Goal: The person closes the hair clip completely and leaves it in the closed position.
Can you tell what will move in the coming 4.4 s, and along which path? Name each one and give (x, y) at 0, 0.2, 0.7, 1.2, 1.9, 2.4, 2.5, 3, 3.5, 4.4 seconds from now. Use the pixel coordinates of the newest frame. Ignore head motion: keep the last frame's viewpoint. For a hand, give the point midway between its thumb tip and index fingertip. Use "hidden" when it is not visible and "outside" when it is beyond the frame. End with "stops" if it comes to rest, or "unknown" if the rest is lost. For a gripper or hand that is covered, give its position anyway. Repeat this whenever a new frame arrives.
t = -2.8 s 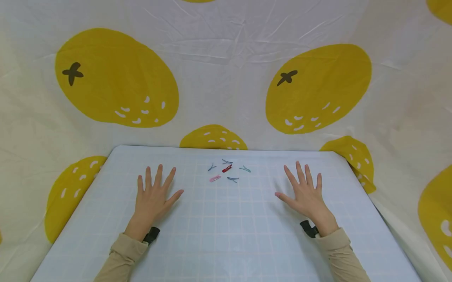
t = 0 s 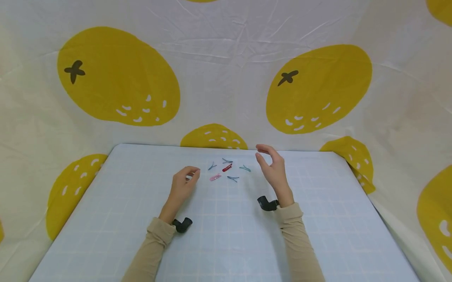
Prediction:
left hand: (198, 172) (201, 171) (204, 172) (206, 173) (210, 179) (210, 180) (210, 180) (210, 180) (212, 179) (217, 180)
right hand: (257, 150) (251, 149) (235, 151) (223, 159) (217, 174) (215, 177) (215, 177) (215, 178) (216, 176) (217, 172)

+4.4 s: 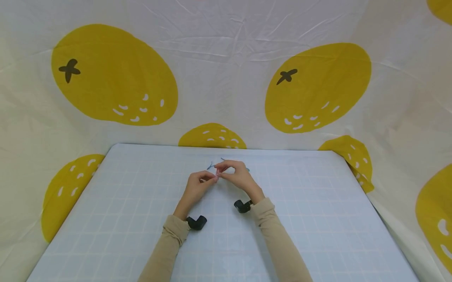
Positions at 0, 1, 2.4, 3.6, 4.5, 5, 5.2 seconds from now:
pink hair clip: (218, 175) (220, 181) (218, 189) stops
left hand: (216, 180) (218, 181) (213, 187) (214, 191) stops
right hand: (215, 172) (218, 178) (221, 192) stops

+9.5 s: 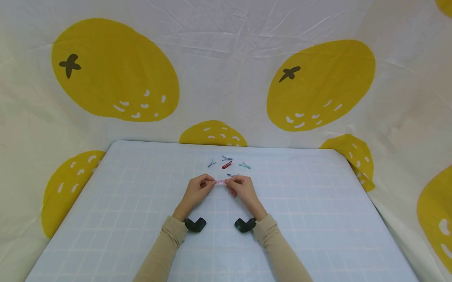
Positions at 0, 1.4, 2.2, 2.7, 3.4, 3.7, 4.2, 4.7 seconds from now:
left hand: (214, 183) (209, 183) (211, 185) (211, 185) (212, 184) (211, 183) (214, 179) (223, 176)
right hand: (225, 184) (220, 183) (223, 185) (223, 184) (222, 183) (224, 181) (232, 173) (240, 168)

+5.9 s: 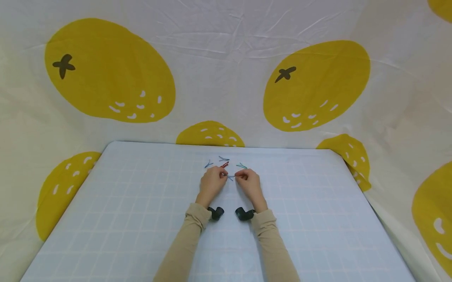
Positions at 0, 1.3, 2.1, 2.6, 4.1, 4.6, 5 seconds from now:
blue hair clip: (230, 177) (232, 175) (228, 169) (223, 175) (218, 193) stops
left hand: (226, 177) (228, 179) (225, 175) (220, 178) (216, 190) (213, 195) (212, 195)
right hand: (236, 178) (236, 172) (234, 170) (226, 179) (221, 199) (223, 197) (223, 194)

